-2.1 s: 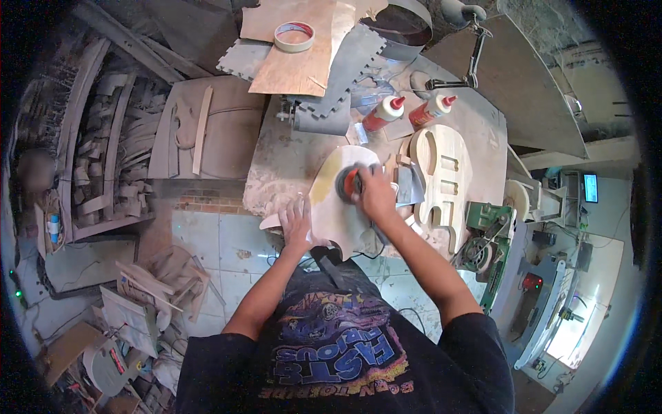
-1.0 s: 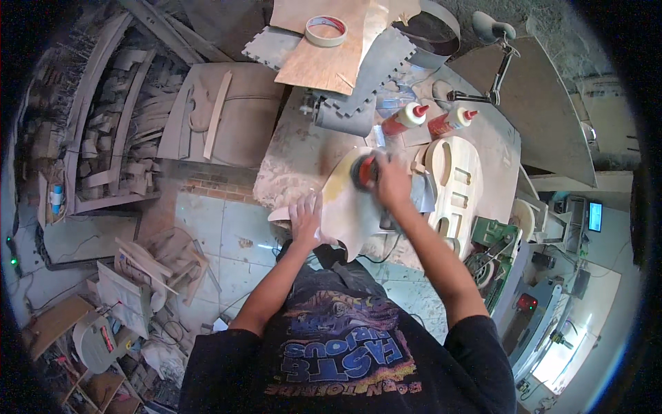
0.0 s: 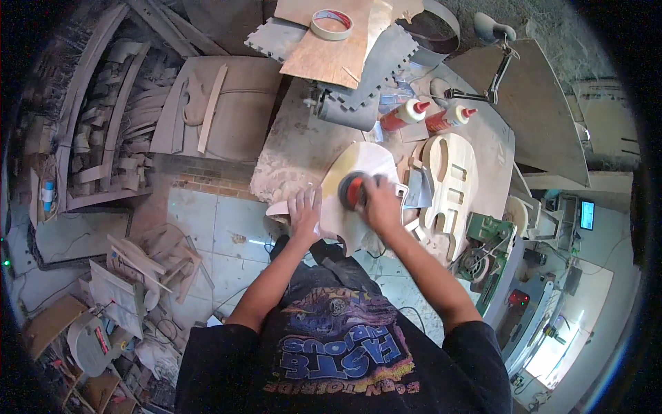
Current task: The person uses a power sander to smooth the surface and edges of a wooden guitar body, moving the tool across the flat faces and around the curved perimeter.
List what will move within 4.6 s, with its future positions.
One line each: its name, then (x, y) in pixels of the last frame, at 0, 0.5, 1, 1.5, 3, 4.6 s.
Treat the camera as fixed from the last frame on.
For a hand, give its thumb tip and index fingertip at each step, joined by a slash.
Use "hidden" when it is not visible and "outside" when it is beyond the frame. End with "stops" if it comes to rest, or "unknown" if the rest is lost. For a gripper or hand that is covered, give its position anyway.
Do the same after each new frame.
orange and black power sander: (357, 193) (356, 186) (346, 189) (342, 201) (363, 196) (381, 185)
left hand: (334, 238)/(316, 188) (316, 242)/(312, 188) (302, 226)/(307, 189) (294, 214)/(300, 192) (320, 242)/(319, 187) (360, 263)/(358, 222)
right hand: (359, 206)/(362, 177) (353, 205)/(358, 174) (341, 206)/(350, 178) (341, 215)/(348, 186) (357, 206)/(371, 181) (381, 192)/(391, 163)

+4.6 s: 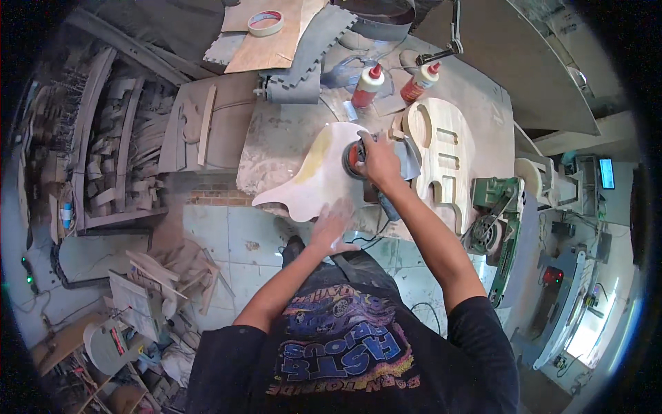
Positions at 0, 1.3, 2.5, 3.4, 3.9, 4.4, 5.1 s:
orange and black power sander: (358, 158) (306, 202) (358, 152) (304, 207) (368, 159) (394, 168) (395, 198)
left hand: (355, 246)/(347, 203) (270, 197)/(254, 197) (263, 193)/(259, 194) (256, 198)/(259, 199) (300, 212)/(288, 183) (310, 218)/(294, 182) (310, 219)/(294, 182)
right hand: (360, 166)/(362, 135) (310, 211)/(299, 182) (355, 156)/(358, 128) (310, 226)/(303, 197) (368, 160)/(379, 134) (394, 168)/(407, 142) (395, 203)/(409, 179)

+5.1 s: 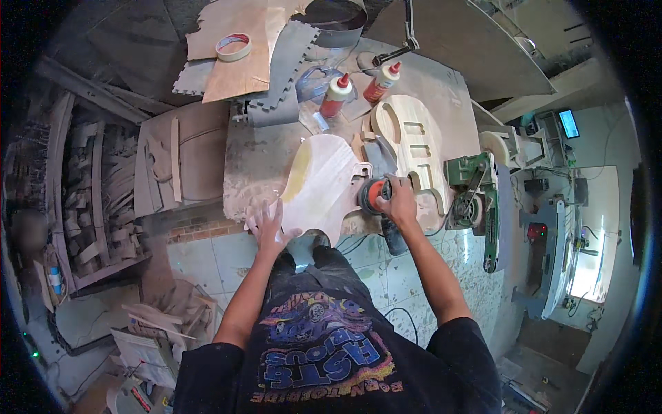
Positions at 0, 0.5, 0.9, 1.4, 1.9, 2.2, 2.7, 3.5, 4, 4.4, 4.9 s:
orange and black power sander: (379, 196) (346, 221) (341, 211) (331, 223) (328, 198) (326, 200) (325, 190) (325, 178) (320, 192) (343, 159) (397, 180)
pale guitar body with yellow patch: (321, 189) (318, 189) (317, 188) (317, 190) (311, 191) (310, 192) (309, 193) (310, 193) (307, 193) (310, 191) (309, 186)
right hand: (379, 200)/(388, 175) (345, 235)/(352, 210) (339, 223)/(346, 196) (333, 232)/(335, 204) (325, 210)/(329, 182) (325, 209)/(329, 181) (325, 196)/(330, 167) (322, 192)/(324, 164) (322, 202)/(319, 175) (342, 161)/(343, 133) (408, 181)/(418, 158)

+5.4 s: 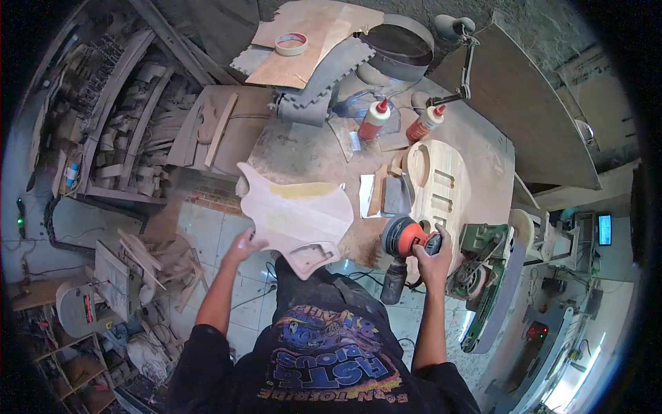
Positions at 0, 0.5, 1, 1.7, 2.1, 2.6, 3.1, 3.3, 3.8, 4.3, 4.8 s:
orange and black power sander: (410, 238) (403, 254) (393, 261) (364, 255) (349, 244) (350, 238) (344, 244) (344, 230) (344, 229) (337, 232) (341, 213)
pale guitar body with yellow patch: (296, 219) (300, 212) (316, 216) (316, 228) stops
left hand: (268, 242)/(260, 229) (276, 178)/(247, 189) (319, 180)/(289, 170) (330, 196)/(311, 176) stops
right hand: (418, 248)/(437, 226) (410, 263)/(429, 239) (399, 272)/(414, 241) (371, 264)/(373, 232) (355, 257)/(359, 228) (355, 254)/(358, 227) (348, 254)/(353, 230) (348, 245)/(353, 223) (347, 241)/(352, 217) (343, 240)/(349, 217) (343, 226)/(352, 204)

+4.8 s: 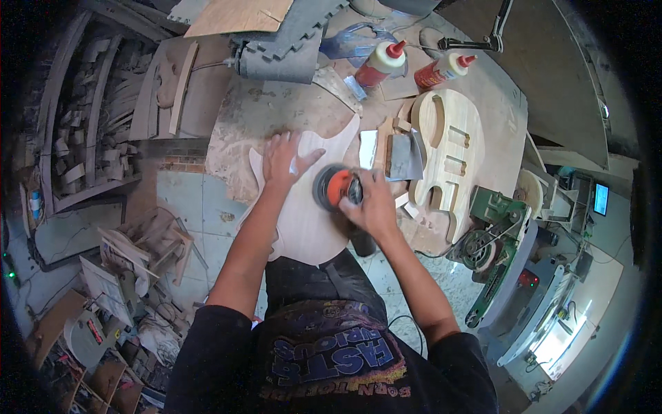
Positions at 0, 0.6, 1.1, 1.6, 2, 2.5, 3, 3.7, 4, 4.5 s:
orange and black power sander: (341, 188) (345, 206) (342, 199) (342, 196) (346, 217) (351, 235) (347, 227) (346, 237) (353, 246) (399, 240)
left hand: (323, 154)/(295, 131) (323, 153)/(297, 132) (323, 153)/(296, 130) (323, 152)/(296, 131) (322, 151)/(296, 131) (323, 152)/(296, 129) (323, 151)/(296, 130) (324, 152)/(296, 130) (322, 151)/(297, 130) (338, 242)/(343, 214)
right hand: (344, 204)/(353, 176) (350, 216)/(355, 185) (347, 215)/(350, 185) (347, 210)/(352, 181) (355, 231)/(355, 201) (361, 246)/(358, 217) (355, 246)/(354, 215) (354, 248)/(352, 218) (363, 253)/(361, 223) (404, 252)/(412, 222)

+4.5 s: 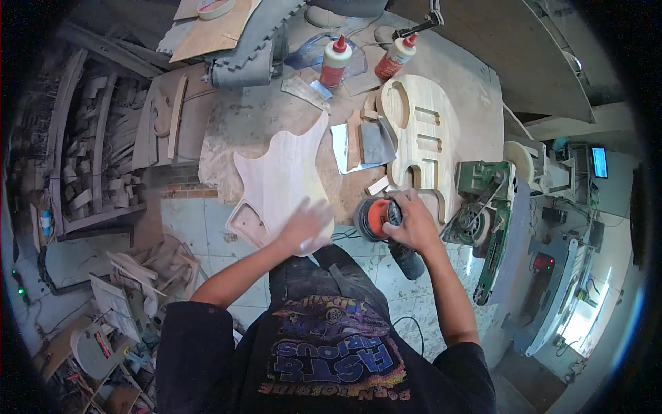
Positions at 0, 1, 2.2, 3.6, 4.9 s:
orange and black power sander: (381, 217) (337, 224) (336, 234) (336, 230) (333, 225)
left hand: (327, 236)/(329, 208) (295, 176)/(282, 144) stops
right hand: (388, 228)/(390, 198) (347, 237)/(345, 208) (345, 244)/(340, 216) (345, 237)/(342, 210) (341, 234)/(341, 207)

